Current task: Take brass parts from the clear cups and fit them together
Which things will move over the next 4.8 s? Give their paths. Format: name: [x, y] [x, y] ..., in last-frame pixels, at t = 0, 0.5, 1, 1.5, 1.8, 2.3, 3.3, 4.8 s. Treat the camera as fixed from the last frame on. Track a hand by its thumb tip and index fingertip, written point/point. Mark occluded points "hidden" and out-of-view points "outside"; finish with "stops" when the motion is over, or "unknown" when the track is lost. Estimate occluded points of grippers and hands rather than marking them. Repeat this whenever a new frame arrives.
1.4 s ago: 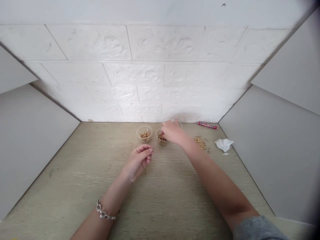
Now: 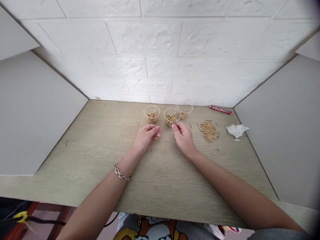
small brass pin: [159, 128] [155, 124] [156, 124] [156, 124] [152, 122] [162, 130] [164, 132] [166, 133]
small brass sleeve: hidden hidden hidden hidden hidden [174, 128] [169, 132] [169, 133]
left hand: [161, 127]/[160, 128] [157, 122]/[156, 133] [158, 123]/[157, 130] [159, 124]/[157, 129] [154, 121]/[154, 130] [163, 129]/[161, 132] [166, 132]/[164, 134] [165, 132]/[166, 135]
right hand: [173, 126]/[172, 130] [176, 115]/[175, 115] [175, 113]/[172, 113] [174, 113]/[172, 114] [172, 110]/[170, 110] [176, 129]/[173, 129] [171, 133]/[169, 133] [171, 134]/[168, 135]

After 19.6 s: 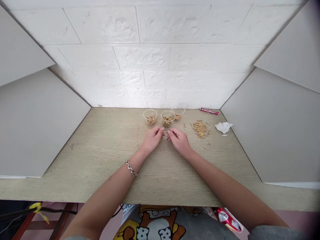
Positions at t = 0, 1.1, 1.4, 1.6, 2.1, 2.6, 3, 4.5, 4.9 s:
left hand: [164, 129]/[164, 135] [162, 131]/[161, 135] [160, 130]/[161, 133] [162, 130]/[160, 138] [161, 130]/[161, 132] [163, 131]/[162, 135] [168, 135]/[168, 136] [164, 135]/[166, 136] [162, 137]/[165, 136]

